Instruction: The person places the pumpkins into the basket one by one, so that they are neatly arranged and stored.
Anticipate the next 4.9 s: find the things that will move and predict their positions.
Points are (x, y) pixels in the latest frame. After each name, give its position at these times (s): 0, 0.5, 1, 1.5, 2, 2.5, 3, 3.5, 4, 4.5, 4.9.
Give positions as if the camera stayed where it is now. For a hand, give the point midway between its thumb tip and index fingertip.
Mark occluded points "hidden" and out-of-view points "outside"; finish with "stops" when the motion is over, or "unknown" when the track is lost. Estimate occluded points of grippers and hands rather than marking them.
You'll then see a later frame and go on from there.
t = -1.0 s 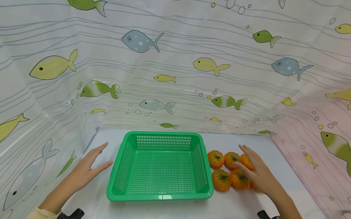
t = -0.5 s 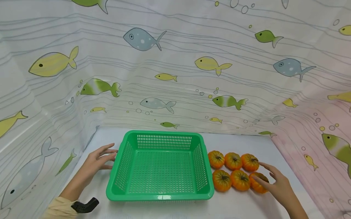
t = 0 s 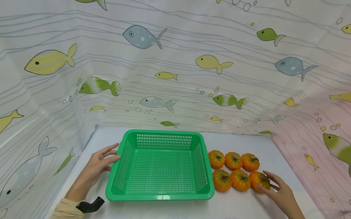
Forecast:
small orange pumpkin: (260, 182) (260, 182) (259, 182) (259, 182) (260, 181) (259, 174) (250, 165) (234, 161) (222, 157) (208, 152) (194, 149)
right hand: (257, 179) (258, 181) (259, 181) (259, 180) (261, 179) (259, 173) (250, 165) (235, 160) (222, 156) (209, 151) (195, 148)

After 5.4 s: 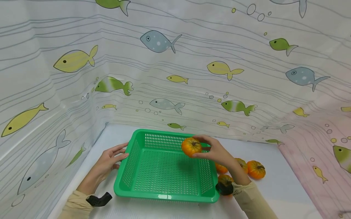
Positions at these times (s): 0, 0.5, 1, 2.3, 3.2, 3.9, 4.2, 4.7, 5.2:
small orange pumpkin: (192, 147) (180, 146) (168, 149) (151, 156) stops
right hand: (190, 147) (177, 146) (164, 148) (148, 155) (148, 155) (149, 153) (150, 150) (153, 144) (168, 141)

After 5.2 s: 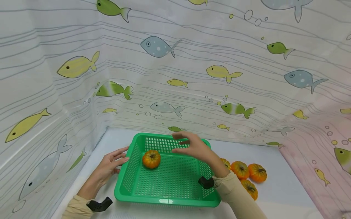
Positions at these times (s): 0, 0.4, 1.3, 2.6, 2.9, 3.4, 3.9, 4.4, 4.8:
small orange pumpkin: (257, 173) (257, 173) (257, 173) (257, 173) (257, 173) (257, 173) (258, 173) (259, 168) (257, 166)
right hand: (169, 144) (191, 144) (239, 154) (254, 167) (253, 168) unknown

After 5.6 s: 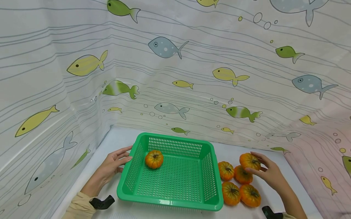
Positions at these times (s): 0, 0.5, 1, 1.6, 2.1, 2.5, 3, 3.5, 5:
small orange pumpkin: (250, 162) (240, 159) (229, 156) (215, 152) (203, 151) (195, 150) (185, 152) (180, 155) (173, 160)
right hand: (246, 161) (235, 157) (224, 154) (210, 151) (198, 151) (190, 150) (179, 152) (174, 156) (167, 161)

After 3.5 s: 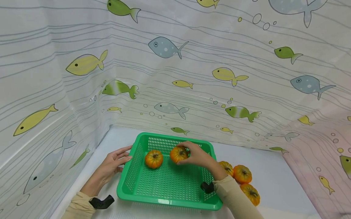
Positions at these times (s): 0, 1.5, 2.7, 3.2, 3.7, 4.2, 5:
small orange pumpkin: (179, 155) (172, 160) stops
right hand: (173, 156) (166, 161) (166, 161) (167, 158) (168, 156) (170, 155) (183, 152)

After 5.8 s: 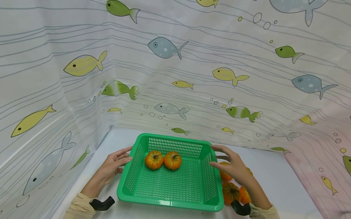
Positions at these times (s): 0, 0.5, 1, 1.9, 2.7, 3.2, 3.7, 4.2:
right hand: (208, 156) (222, 163) (231, 171) (238, 183) (244, 191) stops

